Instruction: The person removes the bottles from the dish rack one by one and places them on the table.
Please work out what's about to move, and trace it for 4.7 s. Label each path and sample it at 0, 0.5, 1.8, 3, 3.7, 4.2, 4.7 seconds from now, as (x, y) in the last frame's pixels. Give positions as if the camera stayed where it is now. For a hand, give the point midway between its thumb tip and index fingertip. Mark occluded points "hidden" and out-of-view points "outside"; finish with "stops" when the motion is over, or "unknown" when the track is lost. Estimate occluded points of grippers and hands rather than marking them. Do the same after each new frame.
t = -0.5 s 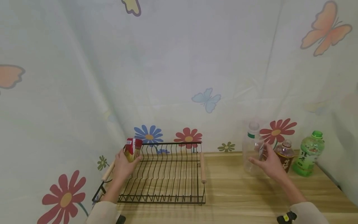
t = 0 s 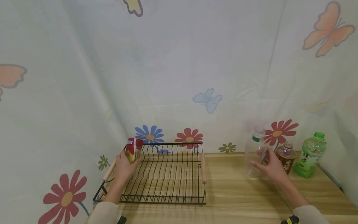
bottle with yellow and red label: (131, 156) (132, 156) (135, 152) (194, 156) (209, 160) stops
left hand: (129, 153) (129, 154) (132, 153) (185, 156) (200, 159) stops
right hand: (250, 154) (250, 156) (254, 159) (226, 158) (207, 159) stops

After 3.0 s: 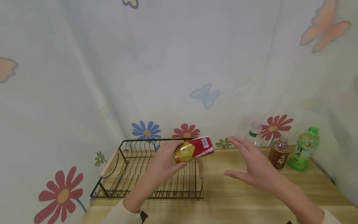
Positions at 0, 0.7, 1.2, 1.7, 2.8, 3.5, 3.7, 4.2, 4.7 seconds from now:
bottle with yellow and red label: (188, 151) (203, 154) (203, 156) (203, 156) (220, 144) (220, 156) (221, 157) stops
left hand: (182, 152) (197, 155) (198, 156) (198, 156) (180, 178) (171, 193) stops
right hand: (222, 154) (203, 154) (204, 156) (203, 156) (217, 146) (216, 153) (217, 154) (218, 155) (219, 159)

